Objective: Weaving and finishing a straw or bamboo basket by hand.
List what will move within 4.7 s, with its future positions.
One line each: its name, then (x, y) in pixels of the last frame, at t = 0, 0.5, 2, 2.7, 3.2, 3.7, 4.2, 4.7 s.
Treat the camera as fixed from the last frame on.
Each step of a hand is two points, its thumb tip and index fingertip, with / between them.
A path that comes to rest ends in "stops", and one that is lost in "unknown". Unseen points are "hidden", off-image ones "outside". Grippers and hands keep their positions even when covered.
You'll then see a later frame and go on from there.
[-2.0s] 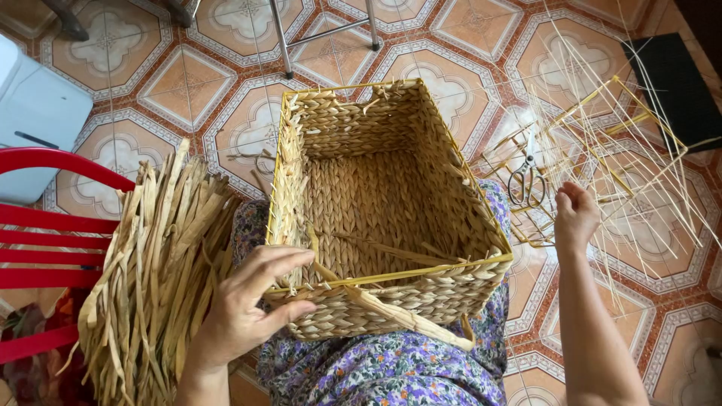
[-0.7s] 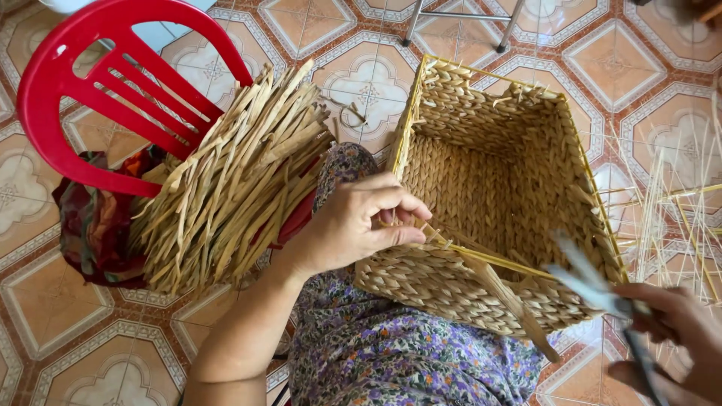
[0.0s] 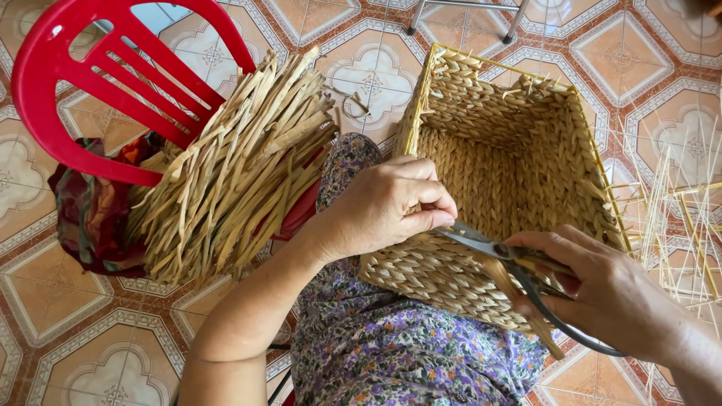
rectangular woven straw basket: (496, 189) (499, 193) (520, 196) (528, 207) (528, 212) (517, 213) (515, 211) (511, 215)
metal scissors: (510, 257) (506, 260) (444, 295) (509, 362) (522, 360) (567, 377) (540, 344) (583, 377)
long dried straw strand: (505, 284) (504, 286) (515, 279) (537, 302) (567, 333) stops
left hand: (450, 223)/(447, 215) (453, 224)/(446, 217) (436, 241)/(422, 226) (438, 261)/(450, 232) (459, 252)/(460, 232) (556, 282)/(570, 280) (556, 280)/(567, 285) (569, 284)/(561, 289)
right hand: (515, 296)/(511, 240) (518, 300)/(512, 243) (463, 298)/(447, 274) (489, 350)/(517, 332) (509, 359)/(527, 330) (541, 364)/(572, 343) (531, 352)/(548, 321) (550, 367)/(574, 346)

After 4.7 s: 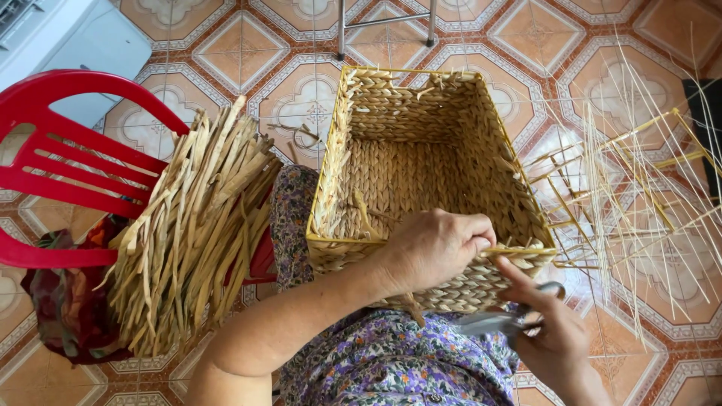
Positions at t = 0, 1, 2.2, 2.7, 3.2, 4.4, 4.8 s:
rectangular woven straw basket: (423, 192) (430, 181) (415, 167) (414, 174) (418, 173) stops
metal scissors: (513, 319) (582, 190) (560, 188) stops
long dried straw strand: (413, 307) (395, 291) (427, 270) (471, 160) (462, 221) (473, 177) (486, 216)
left hand: (487, 238)/(486, 245) (369, 246)/(381, 239) (388, 246)/(391, 225) (400, 230)/(386, 228) (394, 243)/(398, 235) (428, 227)/(419, 235) (430, 242)/(412, 240)
right hand: (502, 321)/(515, 293) (573, 204)/(590, 196) (425, 284)/(425, 279) (485, 241)/(454, 231) (427, 264)/(430, 238) (452, 271)/(446, 247) (430, 260)/(438, 241)

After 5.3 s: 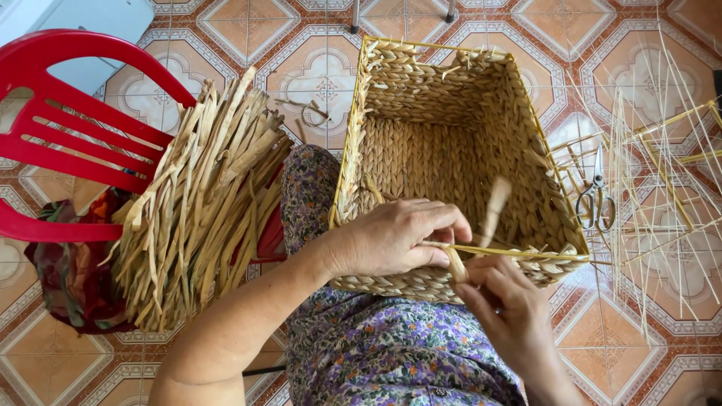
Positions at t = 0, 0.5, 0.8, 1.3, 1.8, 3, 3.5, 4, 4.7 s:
rectangular woven straw basket: (451, 174) (449, 174) (449, 179) (445, 189) (447, 189) (445, 178) (447, 177) (450, 177) (435, 196)
long dried straw strand: (474, 248) (489, 257) (490, 243) (490, 220) (507, 213) (542, 227) (460, 262) (473, 271) (480, 225)
left hand: (449, 266)/(455, 244) (464, 249)/(459, 239) (455, 236)/(458, 241) (467, 245)/(463, 228) (458, 246)/(439, 248) (452, 238)/(468, 230) (472, 251)/(449, 254) (465, 255)/(470, 242) (380, 350)/(386, 336)
right hand: (463, 288)/(466, 286) (497, 271)/(507, 249) (479, 239)/(480, 238) (508, 216)/(511, 204) (491, 254)/(497, 249) (575, 246)/(510, 223) (458, 281)/(462, 259) (466, 297)/(473, 287) (504, 207)/(512, 202)

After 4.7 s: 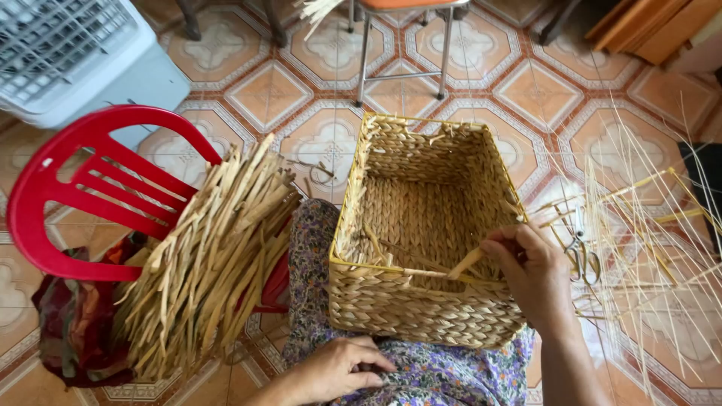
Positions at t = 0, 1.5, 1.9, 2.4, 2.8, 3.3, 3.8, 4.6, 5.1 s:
rectangular woven straw basket: (429, 233) (433, 239) (432, 237) (435, 236) (438, 238) (436, 226) (440, 218) (435, 215) (443, 218)
long dried straw strand: (469, 259) (468, 262) (494, 272) (461, 293) (465, 301) (461, 301) (484, 297) (477, 256) (470, 293)
left hand: (380, 386)/(385, 372) (451, 284)/(454, 266) (440, 273)/(449, 277) (458, 293)/(449, 300) (459, 295)/(448, 289) (451, 290)/(452, 282) (462, 290)/(462, 272) (464, 285)/(461, 273) (469, 279)/(477, 273)
right hand: (489, 244)/(496, 239) (485, 244)/(488, 237) (511, 264)/(514, 253) (456, 305)/(474, 297) (470, 305)/(479, 303) (464, 315)/(473, 308) (500, 318)/(506, 305) (487, 253)/(485, 238) (464, 307)/(485, 296)

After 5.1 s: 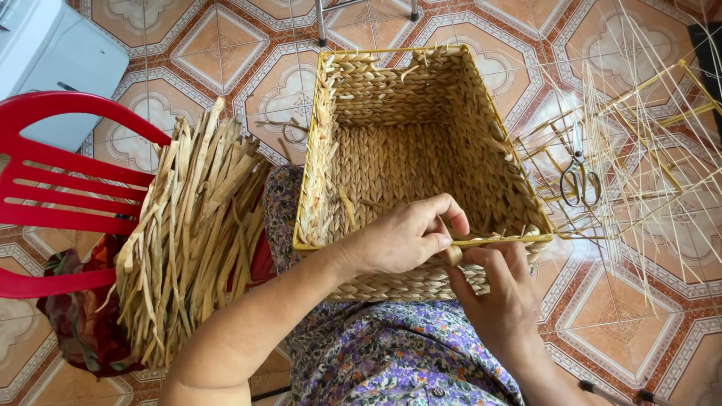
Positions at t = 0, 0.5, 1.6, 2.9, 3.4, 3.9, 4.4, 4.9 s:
rectangular woven straw basket: (413, 176) (411, 178) (410, 176) (412, 173) (409, 169) (406, 166) stops
long dried straw strand: (452, 255) (459, 258) (466, 250) (491, 241) (480, 241) (479, 218) (472, 227) (468, 228)
left hand: (450, 240)/(459, 231) (448, 256)/(448, 242) (450, 239)/(454, 229) (473, 252)/(475, 243) (469, 248)/(473, 236) (472, 246)/(454, 231) (466, 258)/(453, 226) (465, 262)/(450, 228)
right hand: (449, 270)/(469, 255) (477, 275)/(484, 263) (470, 271)/(479, 251) (499, 255)/(501, 246) (503, 253)/(504, 241) (498, 199)/(496, 189) (478, 214)/(471, 207) (465, 222)/(460, 212)

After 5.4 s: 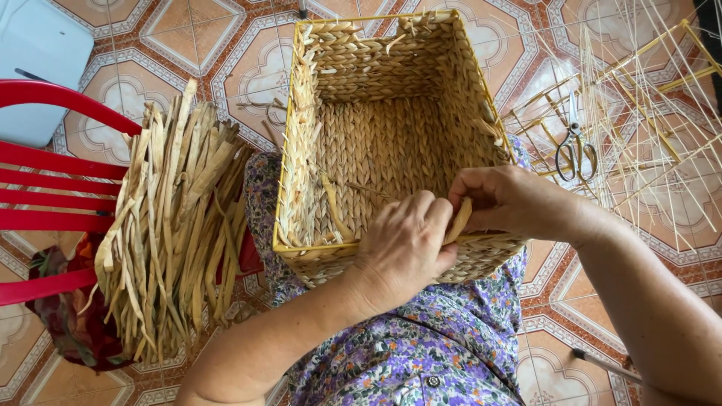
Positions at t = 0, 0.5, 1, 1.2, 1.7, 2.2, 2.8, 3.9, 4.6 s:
long dried straw strand: (459, 221) (460, 219) (463, 218) (464, 217) (467, 221) (457, 262) (468, 258) (466, 224) (474, 216)
left hand: (451, 248)/(438, 219) (452, 231)/(441, 229) (453, 223)/(441, 231) (454, 224)/(440, 230) (455, 228)/(443, 239) (457, 227)/(448, 217) (447, 246)/(453, 236) (461, 232)/(452, 232) (473, 247)/(456, 229)
right hand: (456, 223)/(451, 208) (469, 232)/(452, 202) (464, 251)/(463, 238) (462, 246)/(465, 246) (461, 250)/(466, 241) (456, 287)/(461, 291) (473, 276)/(463, 266) (488, 227)/(470, 209) (488, 206)/(477, 200)

